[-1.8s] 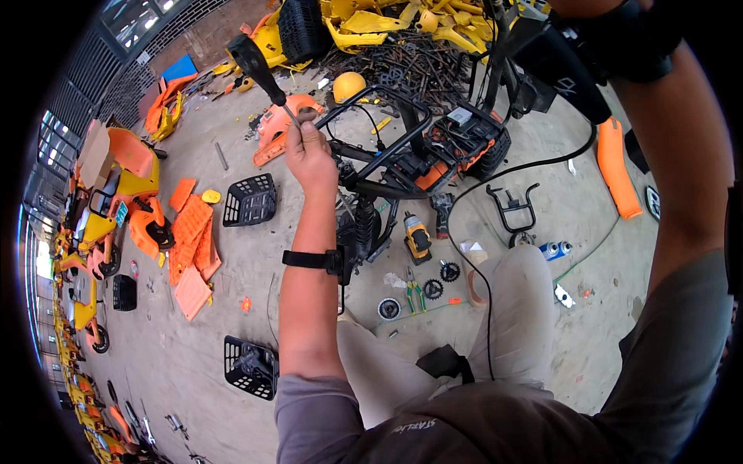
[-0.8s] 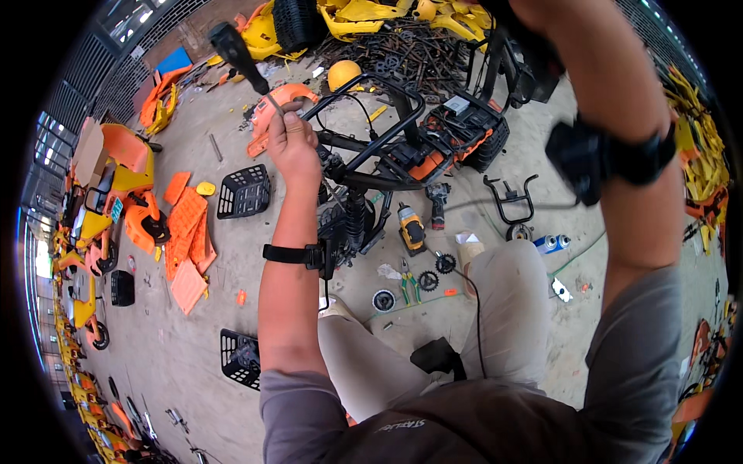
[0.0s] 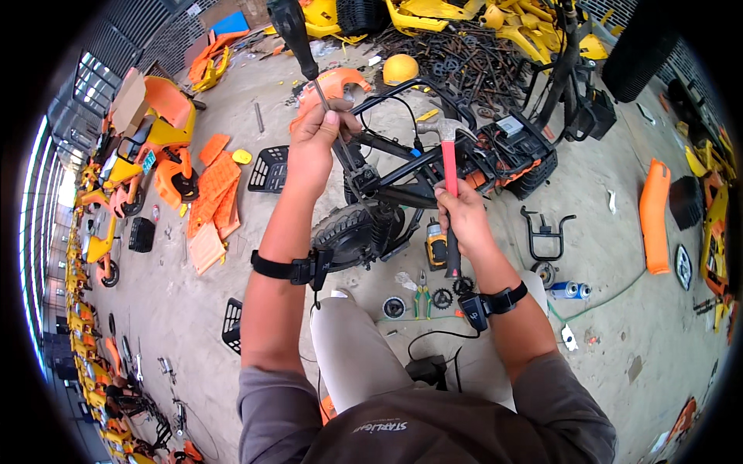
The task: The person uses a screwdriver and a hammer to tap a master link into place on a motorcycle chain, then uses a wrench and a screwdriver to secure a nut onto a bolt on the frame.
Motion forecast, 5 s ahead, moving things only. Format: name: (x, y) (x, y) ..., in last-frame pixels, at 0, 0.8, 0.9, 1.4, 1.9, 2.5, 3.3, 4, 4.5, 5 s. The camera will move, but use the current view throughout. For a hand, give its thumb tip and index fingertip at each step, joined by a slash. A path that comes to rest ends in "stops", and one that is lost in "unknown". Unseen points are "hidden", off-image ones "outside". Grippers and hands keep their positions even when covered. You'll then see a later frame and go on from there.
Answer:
long black-handled screwdriver: (319, 89) (316, 99) (326, 102) (315, 108) (298, 106) (258, 145) (261, 135) (272, 121) (275, 118) (268, 123)
red-handled claw hammer: (449, 180) (455, 168) (454, 167) (384, 148) stops
left hand: (330, 109)/(347, 104) (275, 19)/(285, 12) (287, 14)/(303, 10) (283, 8)/(290, 21) (263, 6)/(261, 23) (169, 105)/(182, 103) (168, 103)/(184, 83) (194, 66)/(198, 51) (195, 57)/(197, 49) (178, 74)/(191, 59)
right hand: (438, 191)/(436, 190) (443, 173)/(441, 172) (439, 173)/(440, 172) (378, 170)/(384, 155) stops

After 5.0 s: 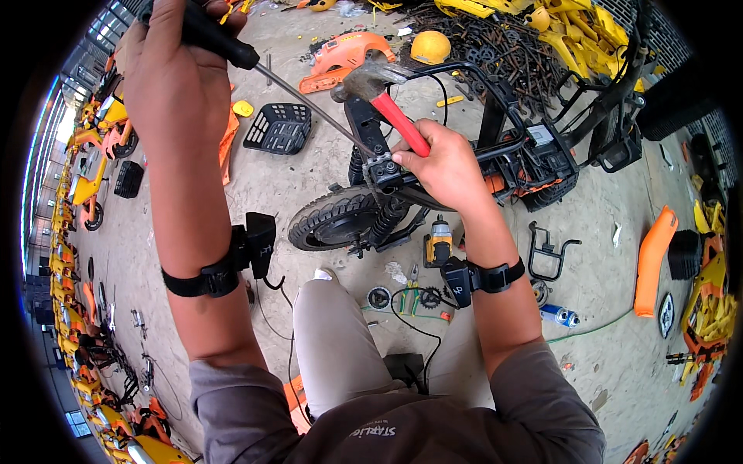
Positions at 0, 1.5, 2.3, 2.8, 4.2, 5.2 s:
long black-handled screwdriver: (274, 78) (276, 88) outside outside (369, 85) (376, 96)
red-handled claw hammer: (413, 139) hidden (457, 130) hidden hidden hidden
left hand: (160, 2)/outside outside/(186, 6) outside outside outside outside

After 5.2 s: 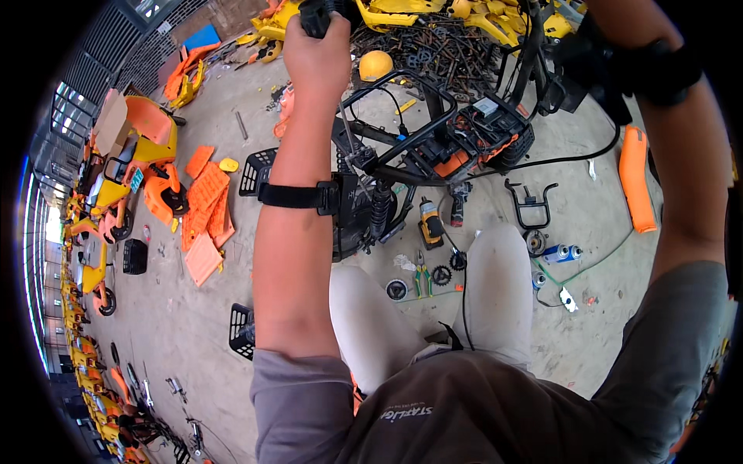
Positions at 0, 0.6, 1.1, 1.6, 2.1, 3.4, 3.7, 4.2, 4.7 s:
long black-handled screwdriver: (341, 107) (338, 109) (321, 117) (240, 121) (263, 147) (361, 192) (354, 200) (325, 176) (342, 176)
red-handled claw hammer: hidden hidden hidden (382, 135) (382, 130) (401, 120) (399, 129) (394, 125) (383, 136)
metal roller chain: (354, 171) (354, 171) (354, 171) (352, 155) (352, 155) (352, 149) (348, 150) (350, 152) (352, 156)
left hand: (340, 16)/(328, 24) (336, 17)/(326, 23) (314, 26)/(308, 39) (248, 94)/(263, 118) (210, 126)/(234, 141) (370, 170)/(357, 154) (361, 171)/(347, 161) (356, 170)/(351, 165) (358, 176)/(351, 169)
right hand: outside outside outside/(409, 6) (373, 154)/(372, 142) (365, 153)/(368, 143) (373, 151)/(392, 135) (367, 154)/(388, 143) (364, 156)/(383, 141) (362, 160)/(376, 148)

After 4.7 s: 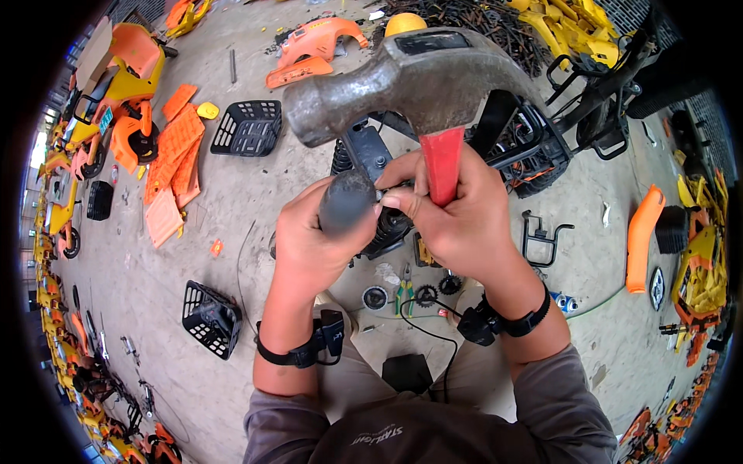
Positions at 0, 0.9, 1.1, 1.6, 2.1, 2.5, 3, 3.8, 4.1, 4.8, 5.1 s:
long black-handled screwdriver: (347, 205) (349, 275) (346, 274) (343, 272) (327, 275) (329, 208) (311, 186) (336, 177) (365, 163) (608, 175) (506, 229)
red-handled claw hammer: (442, 168) (448, 154) (432, 154) (423, 154) (439, 148) (478, 149) (465, 145) (468, 147) (406, 144) (610, 229) (576, 241)
metal roller chain: (380, 198) (370, 197) (356, 198) (350, 197) (357, 195) (398, 197) (384, 178) (381, 175) (376, 174) (368, 170) (335, 161)
left hand: (374, 213)/(363, 196) (363, 211)/(349, 197) (357, 208)/(345, 199) (351, 206)/(340, 200) (360, 210)/(340, 198) (371, 213)/(373, 207) (355, 179)/(357, 176) (358, 180)/(357, 175) (361, 194)/(353, 171) (352, 189)/(354, 168) (321, 185)/(325, 163)
right hand: (391, 197)/(425, 190) (388, 197)/(424, 175) (383, 193)/(413, 172) (379, 190)/(408, 170) (383, 187)/(419, 163) (419, 185)/(452, 164) (419, 170)/(432, 159) (401, 171)/(414, 136) (334, 183)/(349, 135) (640, 203)/(625, 194) (544, 243)/(541, 248)

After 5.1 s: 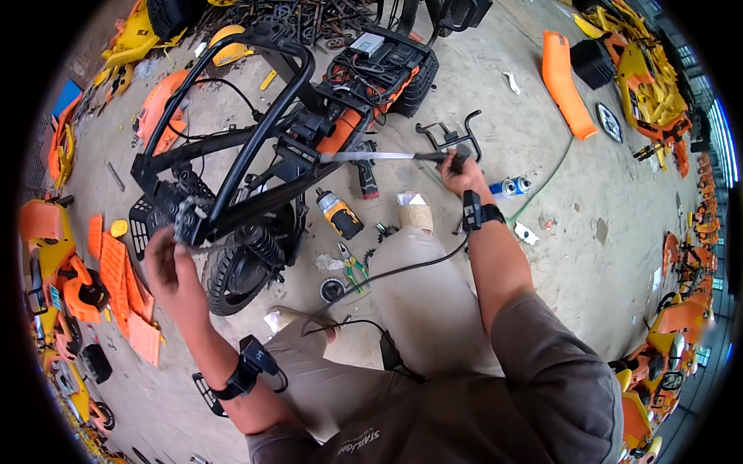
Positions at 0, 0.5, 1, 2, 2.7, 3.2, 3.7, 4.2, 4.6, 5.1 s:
long black-handled screwdriver: (406, 155) (394, 140) (499, 49) (217, 110) (229, 100) (220, 92) (152, 79) (147, 93) (98, 182) (179, 198)
red-handled claw hammer: (439, 126) (416, 171) stops
metal roller chain: (186, 216) (193, 217) (195, 210) (197, 215) (198, 212) (198, 211) (197, 211) (198, 208) (194, 209) (178, 243)
left hand: (177, 246)/(169, 228) (189, 242)/(179, 224) (193, 220)/(188, 210) (201, 228)/(192, 208) (200, 226)/(192, 210) (201, 225)/(191, 208) (200, 222)/(192, 207) (197, 224)/(188, 209) (192, 224)/(186, 210) (181, 254)/(173, 237)
right hand: (452, 145)/(452, 151) (451, 130)/(448, 136) (554, 1)/outside unknown

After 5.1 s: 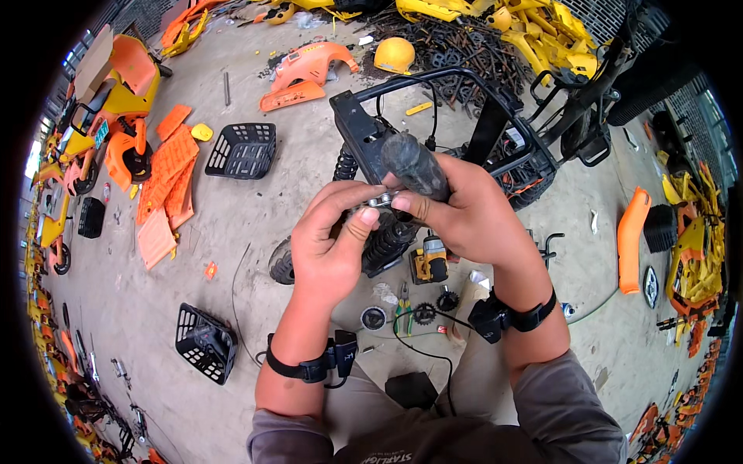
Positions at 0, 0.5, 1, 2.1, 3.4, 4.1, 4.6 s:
long black-handled screwdriver: (418, 169) (413, 178) (439, 152) (451, 170) (540, 173) (522, 167) (507, 165)
metal roller chain: (381, 201) (361, 222) (389, 203) (375, 205) (399, 211) (405, 215) (401, 209)
left hand: (378, 212)/(377, 192) (383, 224)/(377, 202) (382, 214)/(376, 202) (384, 217)/(359, 206) (379, 235)/(397, 211) (391, 246)/(396, 215) (394, 241)/(393, 213)
right hand: (397, 203)/(397, 183) (396, 212)/(397, 188) (399, 202)/(406, 185) (395, 196)/(398, 187) (616, 115)/(612, 105) (584, 101)/(579, 90) (557, 104)/(555, 97)

